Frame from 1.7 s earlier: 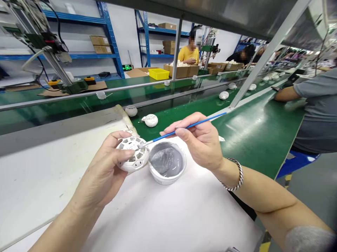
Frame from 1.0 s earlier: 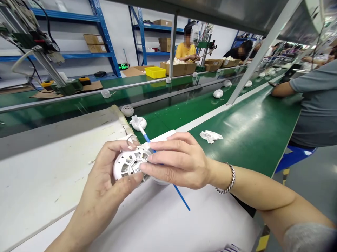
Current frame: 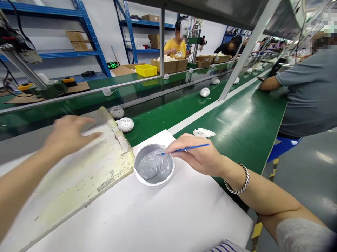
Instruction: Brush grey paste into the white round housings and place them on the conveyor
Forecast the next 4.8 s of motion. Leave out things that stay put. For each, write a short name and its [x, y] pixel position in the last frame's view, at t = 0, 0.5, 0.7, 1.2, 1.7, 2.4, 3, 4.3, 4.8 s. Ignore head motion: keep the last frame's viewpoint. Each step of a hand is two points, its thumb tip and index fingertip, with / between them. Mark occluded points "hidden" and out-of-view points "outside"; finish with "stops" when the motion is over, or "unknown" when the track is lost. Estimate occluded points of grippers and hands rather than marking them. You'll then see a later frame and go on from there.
blue paintbrush: [183, 150] [183, 157] [181, 151] [170, 144] [171, 143] [173, 141] [155, 141] [146, 174] [188, 146]
white round housing: [125, 125] [128, 123] [116, 113] [84, 146] [90, 164] [81, 174] [75, 193] [103, 193] hidden
left hand: [107, 129]/[101, 121] [136, 126]/[133, 120] [129, 116]/[116, 105] [110, 148]/[89, 129] [120, 165]/[102, 139] [82, 144]/[99, 145] [94, 152]/[114, 151] unknown
right hand: [172, 153]/[167, 154] [175, 160]/[168, 162] [175, 156]/[169, 160] [174, 136]/[175, 135] [175, 135]/[177, 138] [177, 133]/[179, 137] [153, 143]/[160, 139] [139, 186]/[122, 189] [182, 142]/[167, 139]

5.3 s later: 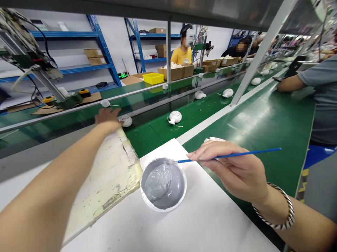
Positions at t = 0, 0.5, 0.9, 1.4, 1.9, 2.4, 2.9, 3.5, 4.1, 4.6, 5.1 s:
blue paintbrush: [221, 157] [197, 167] [181, 172] [179, 153] [178, 154] [177, 152] [159, 158] outside hidden [184, 148] [181, 246]
white round housing: [126, 121] [118, 114] [96, 145] [99, 164] [117, 180] [99, 182] [120, 191] [123, 197] [122, 203] [114, 212] outside
left hand: [122, 113]/[121, 110] [122, 110]/[113, 106] [90, 141]/[86, 130] [119, 174]/[98, 144] [129, 187]/[119, 154] [88, 156]/[105, 158] [108, 166]/[125, 166] [113, 172]/[130, 171] [112, 173]/[132, 175] [96, 179]/[128, 178] unknown
right hand: [202, 162]/[198, 158] [185, 170]/[182, 175] [176, 176]/[171, 182] [183, 146]/[184, 144] [183, 144]/[184, 146] [181, 148]/[185, 145] [165, 149]/[174, 143] outside unknown

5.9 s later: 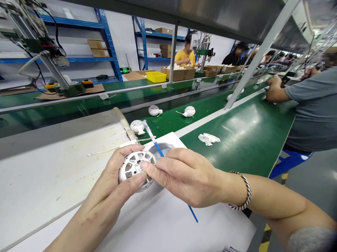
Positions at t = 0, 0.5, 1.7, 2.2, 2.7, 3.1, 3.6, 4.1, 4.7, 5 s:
blue paintbrush: [170, 170] [173, 172] [193, 138] [176, 146] [175, 142] [177, 138] [181, 135] [173, 125] [170, 132] [174, 131]
white round housing: [137, 127] [137, 127] [137, 127] [139, 120] [113, 135] [123, 138] [134, 147] [126, 155] stops
left hand: [142, 167]/[137, 146] [141, 168]/[137, 150] [124, 128]/[125, 126] [142, 119]/[142, 116] [106, 135]/[101, 124] [119, 137]/[116, 123] [140, 149]/[133, 135] [123, 137]/[126, 139] [130, 148]/[126, 138] [130, 149]/[126, 138]
right hand: [163, 175]/[146, 165] [168, 180]/[149, 170] [183, 142]/[180, 142] [172, 149]/[168, 152] [173, 142]/[174, 141] [180, 130]/[181, 133] [185, 128]/[185, 132] [182, 117]/[182, 121] [167, 130]/[172, 130] [176, 127]/[179, 128]

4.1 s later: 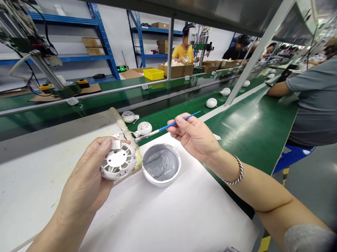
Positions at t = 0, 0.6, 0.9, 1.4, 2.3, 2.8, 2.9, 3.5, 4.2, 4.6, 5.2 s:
blue paintbrush: [168, 126] [165, 134] [170, 133] [167, 164] [206, 145] [184, 150] [184, 150] [179, 148] [178, 138] [179, 139] [178, 134]
white round housing: [118, 161] [117, 160] [120, 159] [124, 167] hidden hidden hidden hidden hidden hidden hidden
white round housing: [144, 129] [144, 129] [144, 129] [144, 129] [144, 129] [144, 129] [144, 129] [135, 124] [105, 140] [117, 147] [119, 162]
left hand: [115, 141]/[119, 142] [122, 153]/[118, 142] [122, 154]/[118, 141] [132, 168]/[123, 149] unknown
right hand: [177, 117]/[179, 121] [161, 133]/[167, 132] [171, 129]/[175, 129] [164, 165]/[149, 175] [187, 146]/[179, 143] [176, 155]/[175, 156] [175, 157]/[174, 158] [172, 153]/[173, 154] [184, 128]/[184, 135] [182, 134]/[184, 134] [182, 126]/[183, 129]

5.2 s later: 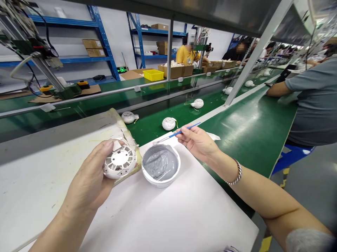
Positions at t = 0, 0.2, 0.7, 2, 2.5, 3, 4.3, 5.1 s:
blue paintbrush: [177, 134] [166, 126] [158, 139] [154, 167] [200, 137] [185, 146] [177, 139] [177, 140]
white round housing: [120, 162] [119, 162] [118, 166] [117, 177] hidden hidden hidden hidden
white round housing: [168, 124] [168, 124] [168, 124] [168, 124] [168, 124] [168, 124] [121, 145] [106, 155]
left hand: [115, 141]/[122, 142] [115, 142]/[122, 143] [118, 146]/[125, 145] [129, 179]/[119, 159] unknown
right hand: [181, 127]/[182, 129] [174, 119]/[176, 122] [159, 133]/[164, 133] [147, 174]/[129, 173] [185, 139]/[180, 135] [179, 150]/[175, 152] [182, 132]/[183, 135] [182, 133]/[184, 136]

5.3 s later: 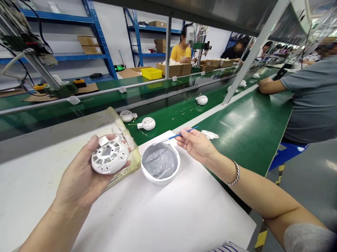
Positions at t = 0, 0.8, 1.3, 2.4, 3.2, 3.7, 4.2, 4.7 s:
blue paintbrush: [174, 137] [163, 140] [168, 141] [158, 168] [189, 158] [188, 146] [182, 146] [179, 139]
white round housing: [110, 156] [122, 160] [122, 162] [128, 171] [69, 148] hidden hidden hidden
white round housing: [148, 124] [148, 124] [148, 124] [148, 124] [148, 124] [148, 124] [138, 124] [121, 136]
left hand: [98, 137]/[111, 137] [121, 155]/[122, 140] [123, 160]/[121, 143] [142, 174]/[125, 150] [101, 155]/[85, 140] unknown
right hand: [180, 130]/[181, 133] [160, 142]/[166, 139] [166, 142]/[172, 139] [153, 175]/[140, 178] [177, 156]/[167, 153] [181, 150]/[178, 150] [176, 150]/[175, 152] [181, 132]/[182, 135]

